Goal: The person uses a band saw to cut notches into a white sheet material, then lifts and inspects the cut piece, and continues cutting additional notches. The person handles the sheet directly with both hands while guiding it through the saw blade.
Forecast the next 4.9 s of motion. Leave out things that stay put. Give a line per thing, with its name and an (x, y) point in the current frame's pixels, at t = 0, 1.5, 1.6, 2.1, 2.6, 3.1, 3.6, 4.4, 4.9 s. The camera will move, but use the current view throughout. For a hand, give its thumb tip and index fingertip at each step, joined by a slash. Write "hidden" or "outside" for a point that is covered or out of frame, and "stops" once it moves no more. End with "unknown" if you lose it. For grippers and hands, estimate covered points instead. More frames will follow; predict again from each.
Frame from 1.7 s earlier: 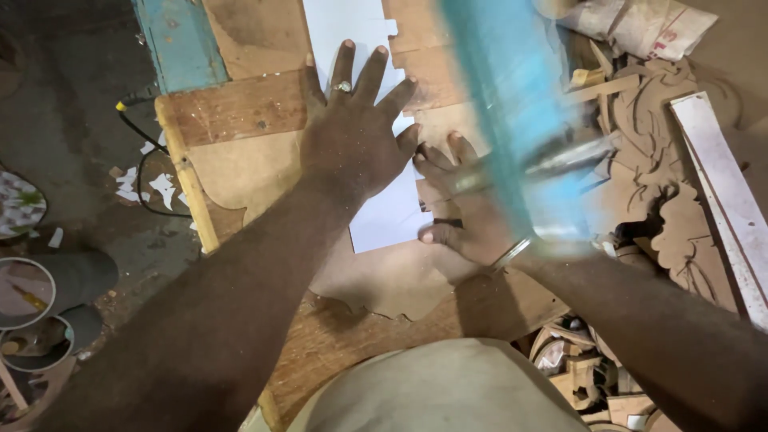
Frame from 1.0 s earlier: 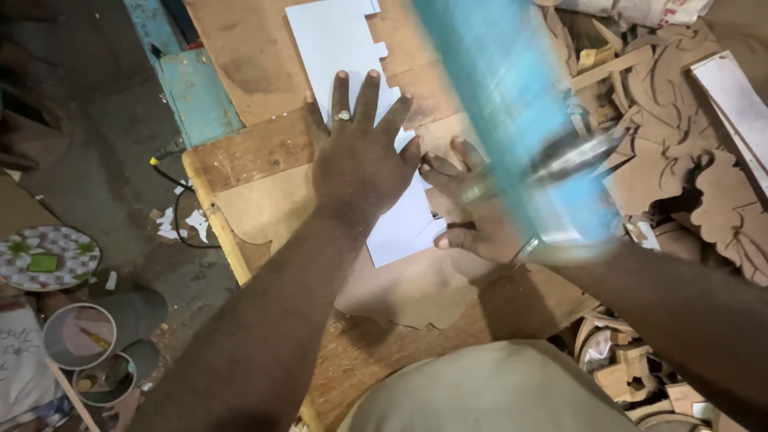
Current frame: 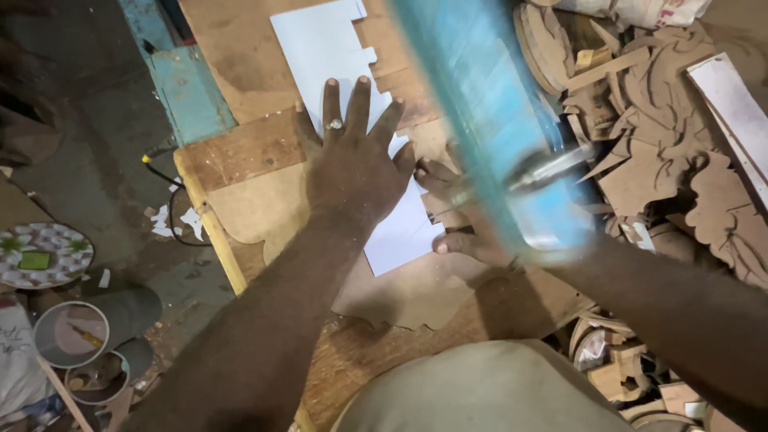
white notched sheet: (362, 139) (364, 127) (364, 126) (362, 124) (366, 119) (362, 131) (358, 130) (401, 121) (486, 146)
left hand: (406, 147)/(395, 101) (409, 144)/(397, 98) (408, 143)/(396, 97) (411, 142)/(397, 95) (412, 141)/(402, 96) (402, 195)/(380, 148) (400, 200)/(381, 151) (415, 178)/(417, 137) (440, 152)/(441, 124)
right hand: (435, 250)/(422, 178) (433, 241)/(423, 176) (434, 238)/(426, 176) (432, 246)/(422, 170) (431, 248)/(421, 171) (428, 246)/(423, 175) (432, 248)/(423, 167) (429, 247)/(437, 176) (446, 242)/(460, 200)

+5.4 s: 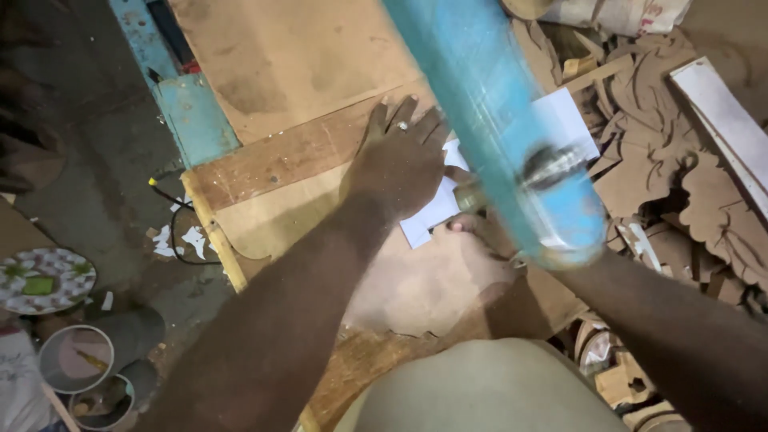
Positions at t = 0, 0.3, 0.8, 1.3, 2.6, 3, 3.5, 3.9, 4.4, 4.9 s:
white notched sheet: (486, 166) (485, 170) (484, 174) (481, 169) (326, 271) (337, 284) (352, 351) (347, 331) (333, 324) (323, 320)
left hand: (441, 157)/(441, 116) (436, 155)/(439, 115) (441, 158)/(432, 127) (427, 157)/(425, 134) (366, 395)/(347, 344) (384, 385)/(378, 293) (444, 373)/(405, 318) (430, 350)/(402, 288) (420, 337)/(393, 286) (407, 336)/(385, 285)
right hand: (458, 214)/(462, 192) (453, 222)/(458, 203) (454, 224)/(453, 201) (464, 215)/(463, 186) (500, 282)/(499, 243) (496, 300)/(495, 260) (466, 352)/(470, 259) (467, 332)/(461, 237) (456, 317)/(452, 224) (451, 317)/(445, 224)

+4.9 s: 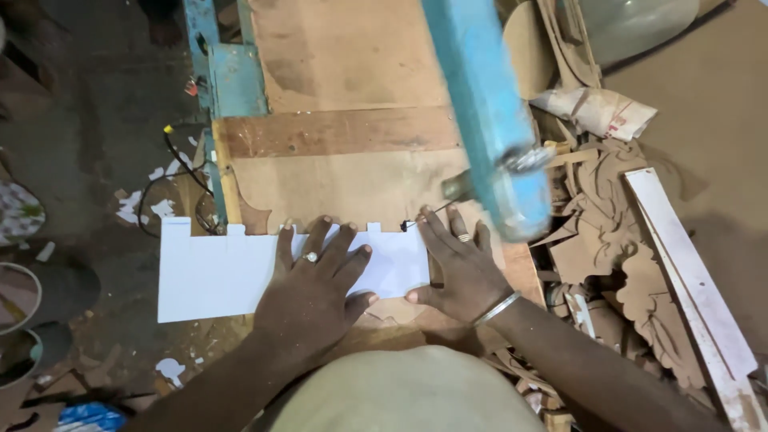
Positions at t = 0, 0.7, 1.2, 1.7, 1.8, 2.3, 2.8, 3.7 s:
white notched sheet: (295, 271) (288, 267) (290, 265) (292, 260) (292, 256) (306, 283) (244, 306) (227, 267)
left hand: (370, 297)/(362, 249) (365, 292)/(362, 243) (365, 291)/(361, 243) (367, 291)/(361, 239) (368, 288)/(361, 238) (364, 333)/(370, 271) (223, 321)/(267, 245) (136, 204)/(224, 193)
right hand: (410, 301)/(423, 218) (405, 298)/(423, 214) (403, 297)/(423, 218) (402, 297)/(422, 214) (403, 293)/(425, 213) (415, 328)/(434, 239) (464, 334)/(474, 272) (456, 312)/(454, 275)

